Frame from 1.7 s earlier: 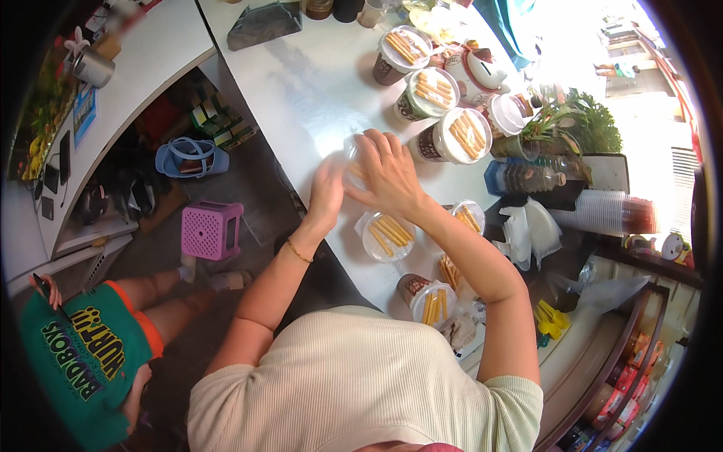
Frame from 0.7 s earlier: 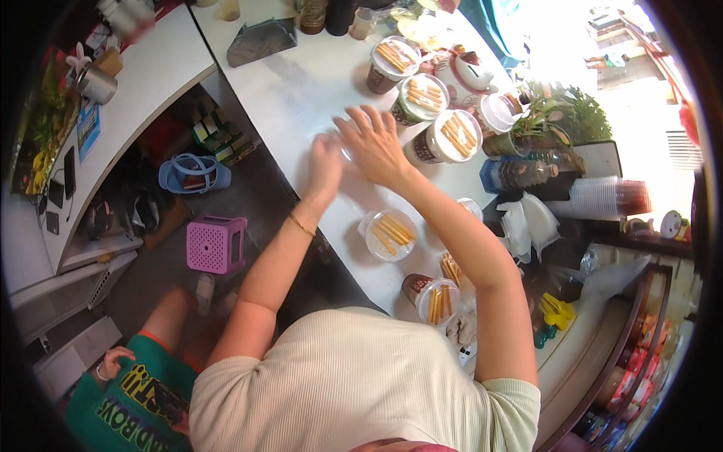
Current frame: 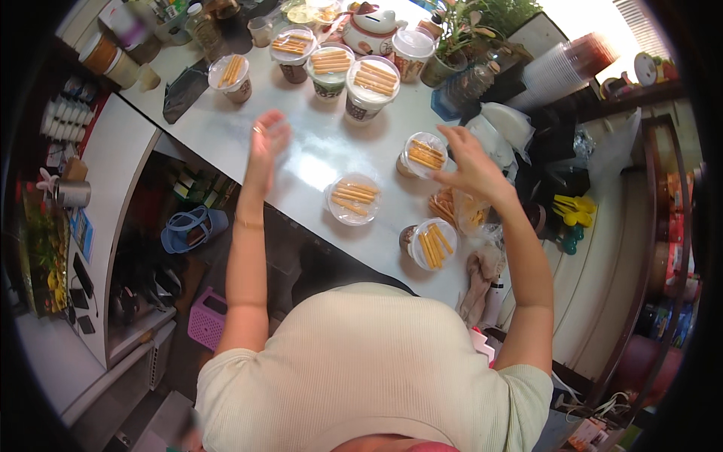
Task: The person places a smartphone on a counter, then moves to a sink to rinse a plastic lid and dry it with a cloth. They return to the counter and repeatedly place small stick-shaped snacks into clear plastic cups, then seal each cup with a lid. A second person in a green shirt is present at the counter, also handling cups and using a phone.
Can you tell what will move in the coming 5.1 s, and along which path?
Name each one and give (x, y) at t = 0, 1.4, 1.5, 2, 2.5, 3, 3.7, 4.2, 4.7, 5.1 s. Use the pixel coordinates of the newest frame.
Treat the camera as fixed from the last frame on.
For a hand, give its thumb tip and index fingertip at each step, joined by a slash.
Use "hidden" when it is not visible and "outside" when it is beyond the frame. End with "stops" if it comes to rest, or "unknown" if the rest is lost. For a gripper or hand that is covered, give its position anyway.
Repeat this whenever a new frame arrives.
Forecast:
small lidded cup of brown drink with snack sticks: (354, 199) (309, 164) (300, 165) (306, 186) stops
lidded cup of dark chocolate drink with snack sticks: (428, 244) (425, 237) (418, 219) (393, 174) (398, 120) (402, 116) (404, 118) (399, 120) (401, 121) (395, 116)
lidded cup of light tan drink with snack sticks: (421, 156) (421, 156) (421, 156) (400, 114) (467, 100) (446, 88) (444, 89) (466, 107) (432, 169) (418, 165)
left hand: (281, 133)/(274, 116) (323, 167)/(281, 135) (319, 166)/(273, 138) (403, 213)/(369, 178) (414, 143)/(377, 117) (404, 148)/(383, 112) (409, 146)/(384, 114) (405, 143)/(375, 122) (402, 143)/(375, 123) (388, 145)/(369, 120)
right hand: (435, 169)/(438, 128) (422, 263)/(409, 218) (409, 243)/(405, 197) (394, 139)/(399, 95) (472, 112)/(471, 65) (451, 98)/(445, 45) (448, 100)/(445, 47) (471, 120)/(469, 67) (427, 187)/(438, 143) (409, 184)/(430, 138)

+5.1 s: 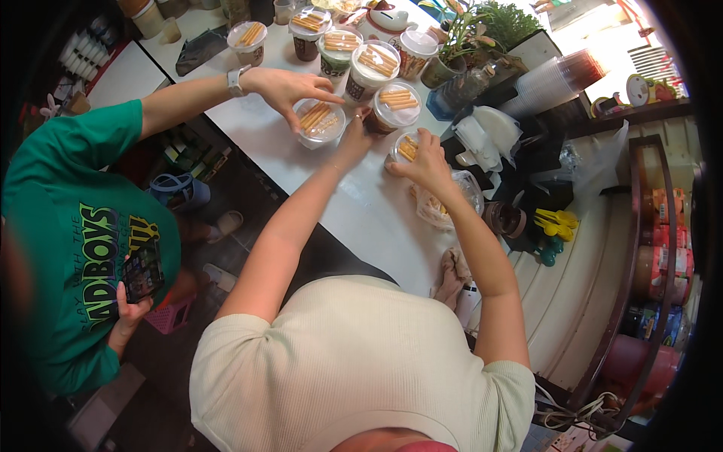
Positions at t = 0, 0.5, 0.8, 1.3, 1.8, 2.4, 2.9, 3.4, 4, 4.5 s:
small lidded cup of brown drink with snack sticks: (320, 123) (320, 123) (320, 123) (329, 135) (327, 131) (322, 128) (320, 128) (321, 128) (309, 139) (309, 140)
lidded cup of light tan drink with snack sticks: (407, 153) (410, 155) (410, 155) (410, 155) (408, 152) (402, 146) (396, 145) (393, 146) stops
left hand: (381, 134)/(368, 108) (394, 136)/(371, 105) (375, 168)/(358, 146) (344, 155)/(308, 129) (347, 151)/(323, 122) (344, 149)/(325, 118) (344, 151)/(326, 120) (343, 152)/(324, 123) (339, 159)/(323, 130) (339, 164)/(330, 131)
right hand: (395, 168)/(422, 130) (400, 122)/(407, 81) (389, 107)/(422, 92) (392, 115)/(415, 87) (401, 172)/(424, 137) (386, 152)/(429, 143) (390, 155)/(426, 138) (383, 148)/(424, 149) (393, 116)/(416, 87) (360, 129)/(396, 87)

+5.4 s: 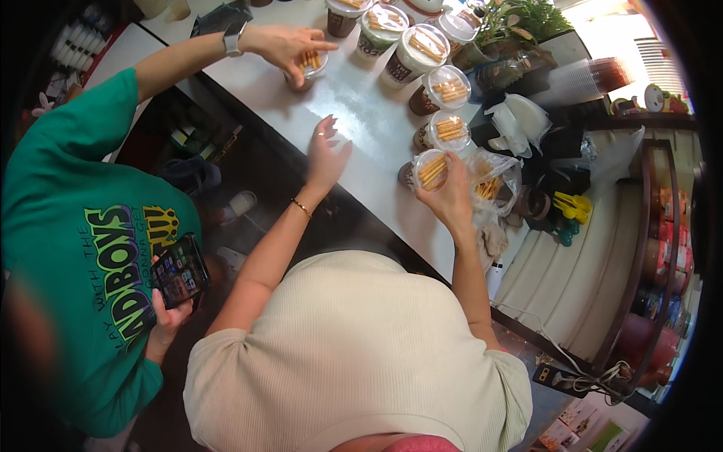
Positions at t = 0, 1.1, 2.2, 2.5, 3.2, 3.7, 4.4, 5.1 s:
small lidded cup of brown drink with snack sticks: (305, 66) (305, 66) (306, 6) (323, 12) stops
small lidded cup of brown drink with snack sticks: (426, 172) (395, 155) (366, 109) (362, 103) (396, 156) (365, 118) (388, 148) (295, 19)
left hand: (350, 144)/(331, 117) (327, 107)/(294, 92) (326, 20)/(295, 11) (304, 53)/(275, 49) (338, 170)/(324, 156) (343, 225)/(330, 211) (246, 230)/(236, 222) (127, 276)/(132, 245)
right hand: (421, 189)/(448, 151) (404, 175)/(398, 129) (371, 127)/(356, 94) (370, 119)/(349, 84) (400, 172)/(387, 127) (371, 136)/(351, 100) (394, 166)/(395, 121) (310, 19)/(280, 12)

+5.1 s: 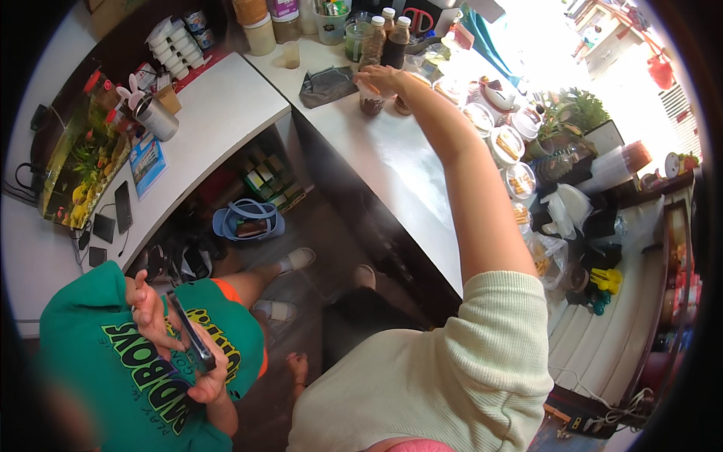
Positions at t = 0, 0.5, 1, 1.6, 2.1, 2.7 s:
left hand: (163, 347)/(172, 312) (136, 354)/(143, 297) (292, 338)/(281, 329) (311, 340)/(302, 329) (314, 353)/(306, 339) (293, 360)/(283, 351)
right hand: (384, 95)/(354, 82) (381, 106)/(359, 83) (368, 345)/(370, 329) outside outside unknown

